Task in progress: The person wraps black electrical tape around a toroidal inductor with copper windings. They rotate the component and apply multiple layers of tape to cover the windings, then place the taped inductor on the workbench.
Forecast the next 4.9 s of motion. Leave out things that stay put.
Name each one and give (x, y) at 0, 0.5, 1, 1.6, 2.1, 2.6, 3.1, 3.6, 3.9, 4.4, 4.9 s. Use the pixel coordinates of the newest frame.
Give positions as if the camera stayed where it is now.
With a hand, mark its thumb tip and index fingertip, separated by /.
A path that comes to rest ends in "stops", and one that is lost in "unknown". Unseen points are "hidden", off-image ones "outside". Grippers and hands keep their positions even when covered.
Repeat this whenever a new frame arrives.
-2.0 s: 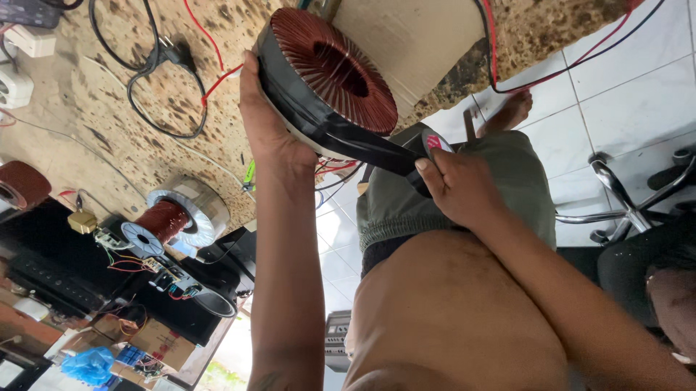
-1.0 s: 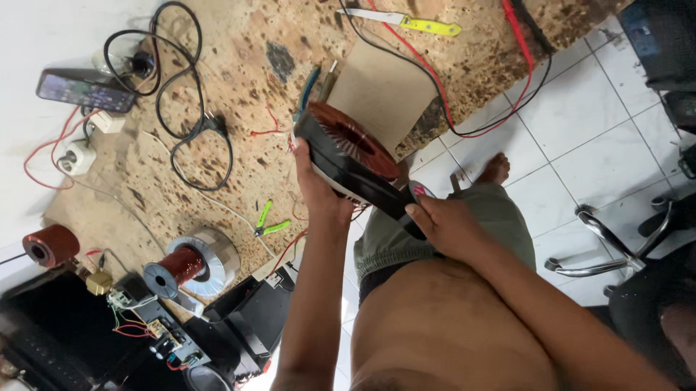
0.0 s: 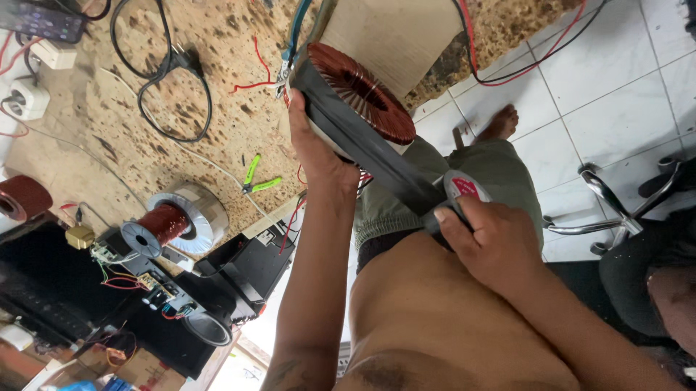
copper-wound toroidal inductor: (350, 102) (351, 100) (350, 96) (348, 93) (346, 91) (361, 105) (340, 118) (343, 103) (348, 105) (340, 109) (328, 114)
roll of black tape: (457, 202) (444, 180) (437, 159) (425, 137) (418, 140) (420, 138) (417, 140) (417, 139) (422, 143) (405, 160) (400, 197)
left hand: (295, 89)/(325, 92) (287, 82)/(317, 75) (287, 78)/(318, 70) (284, 71)/(316, 63) (281, 67)/(320, 70) (365, 85)/(354, 92) (397, 77)/(362, 111) (379, 134)/(362, 168) (385, 177)/(360, 163) (369, 151)/(347, 140) (304, 122)/(320, 124)
right hand: (442, 215)/(463, 224) (439, 179)/(458, 195) (432, 161)/(439, 169) (417, 138)/(423, 147) (412, 133)/(413, 126) (413, 141)/(418, 135) (411, 138)/(417, 123) (410, 137)/(411, 128) (410, 131)/(407, 130) (384, 99)/(364, 91) (342, 69)/(315, 80)

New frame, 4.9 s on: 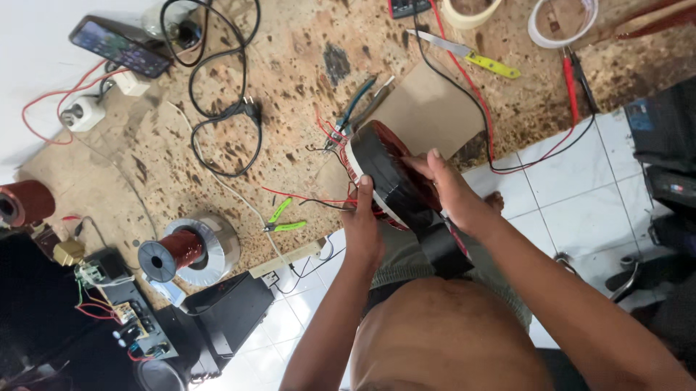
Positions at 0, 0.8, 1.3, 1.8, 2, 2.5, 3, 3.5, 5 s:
copper-wound toroidal inductor: (389, 176) (408, 163) (399, 160) (399, 158) (399, 157) (402, 155) (398, 153) (394, 151) (399, 167)
roll of black tape: (446, 249) (431, 233) (463, 243) (462, 236) (462, 234) (478, 260) (463, 231) (449, 210) (440, 214)
left hand: (365, 179)/(374, 182) (369, 153)/(392, 156) (357, 154)/(376, 157) (362, 143)/(380, 138) (364, 144)/(382, 139) (361, 145)/(382, 145) (358, 136)/(378, 130) (353, 128)/(371, 124) (356, 152)/(379, 141)
right hand: (421, 146)/(383, 149) (422, 259)/(440, 252) (444, 260)/(471, 273) (451, 241)/(468, 256) (452, 237)/(467, 253) (465, 271)/(495, 295) (453, 230)/(468, 250) (442, 213)/(450, 220) (432, 205)/(450, 232)

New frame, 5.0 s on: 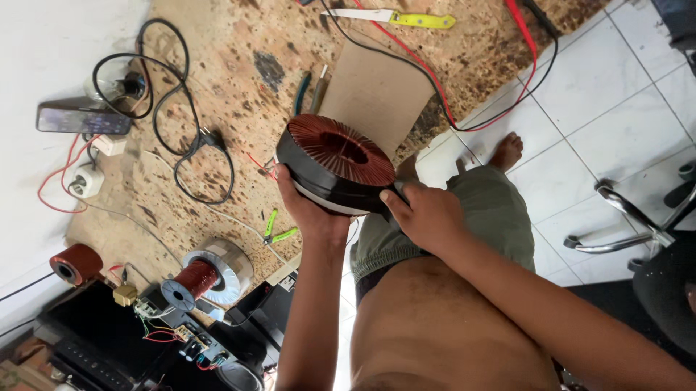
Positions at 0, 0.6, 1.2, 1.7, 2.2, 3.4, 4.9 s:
copper-wound toroidal inductor: (335, 164) (346, 166) (343, 167) (341, 167) (340, 166) (342, 160) (341, 148)
roll of black tape: (397, 198) (418, 204) (411, 200) (422, 205) (423, 214) (412, 199) (401, 200)
left hand: (281, 165)/(309, 143) (288, 154)/(315, 141) (285, 151)/(311, 142) (282, 152)/(309, 143) (282, 149)/(308, 141) (284, 141)/(314, 136) (372, 184)/(358, 163)
right hand: (384, 191)/(414, 212) (399, 221)/(410, 208) (397, 196)/(408, 206) (402, 201)/(408, 189) (407, 207)/(403, 200) (402, 192)/(400, 187) (372, 232)/(382, 234)

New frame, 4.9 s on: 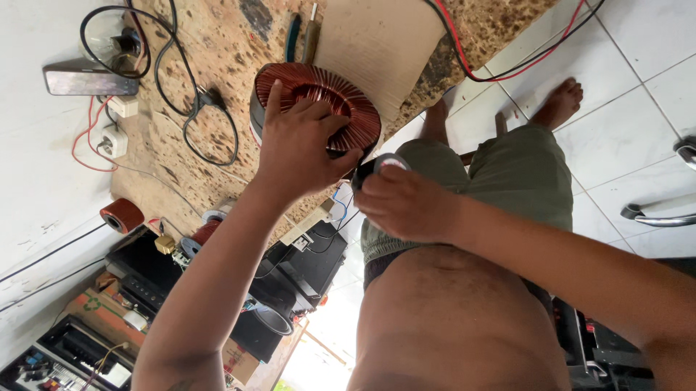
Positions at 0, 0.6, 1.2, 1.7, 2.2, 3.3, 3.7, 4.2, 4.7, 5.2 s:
copper-wound toroidal inductor: (318, 109) (294, 124) (269, 143) (258, 144) (283, 129) (287, 137) (270, 144) (269, 142) (310, 122) (327, 124)
roll of black tape: (381, 174) (402, 199) (488, 109) (489, 175) (604, 135) outside outside stops
left hand: (360, 151)/(345, 125) (379, 150)/(345, 124) (368, 121)/(353, 112) (356, 119)/(356, 107) (381, 100)/(363, 106) (383, 102)/(379, 104) (409, 146)/(410, 145) (187, 143)/(188, 124) (252, 23)/(295, 69) (218, 55)/(279, 43)
right hand: (355, 207)/(370, 208) (403, 237)/(409, 236) (457, 132)/(477, 119) (442, 187)/(443, 140) (613, 223)/outside (463, 7)/outside (276, 59)/(284, 59) (232, 85)/(263, 67) (287, 84)/(301, 110) (354, 94)/(350, 124)

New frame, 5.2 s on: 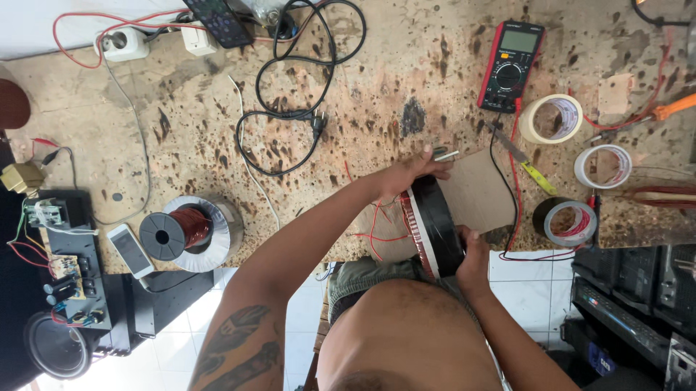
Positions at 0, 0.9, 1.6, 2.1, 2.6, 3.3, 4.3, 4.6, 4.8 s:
copper-wound toroidal inductor: (434, 226) (438, 219) (408, 217) (406, 218) (400, 219) (412, 214) (435, 224) stops
left hand: (429, 146)/(453, 166) (476, 113)/(477, 133) (375, 182)/(391, 193) (365, 177)/(392, 194) (361, 180)/(390, 197) (366, 193)/(393, 200) (477, 194)/(468, 194) (467, 250)/(436, 218) (458, 261)/(438, 227)
right hand: (480, 229)/(443, 235) (473, 233)/(441, 232) (511, 199)/(456, 183) (464, 196)/(425, 185) (446, 208)/(433, 186) (401, 241)/(409, 218) (494, 202)/(440, 210) (561, 259)/(509, 237) (572, 304)/(524, 286)

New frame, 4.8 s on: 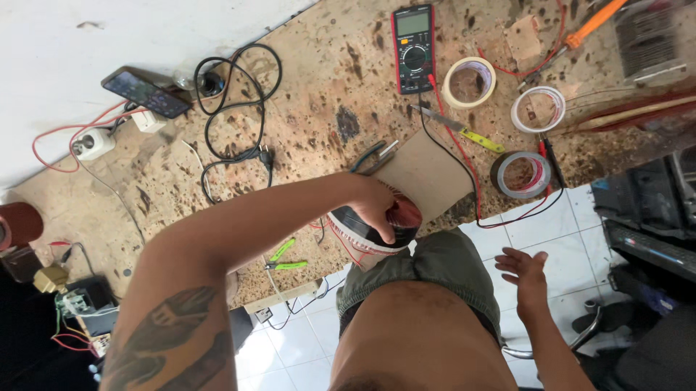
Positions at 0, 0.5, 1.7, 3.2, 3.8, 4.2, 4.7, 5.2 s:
copper-wound toroidal inductor: (375, 223) (392, 221) (378, 225) (369, 212) stops
roll of black tape: (521, 174) (521, 174) (521, 174) (521, 174) (521, 174) (518, 171) (519, 188) (526, 332)
left hand: (395, 248)/(380, 220) (410, 224)/(388, 229) (363, 211)/(377, 219) (349, 193)/(343, 172) (351, 204)/(344, 177) (309, 285)/(300, 270) (393, 329)/(377, 315) (523, 373)/(498, 346)
right hand: (550, 255)/(504, 251) (549, 261)/(519, 273) (411, 156)/(400, 134) (395, 196)/(399, 213) (401, 197)/(396, 188) (503, 206)/(511, 185) (529, 214)/(527, 203) (561, 354)/(535, 320)

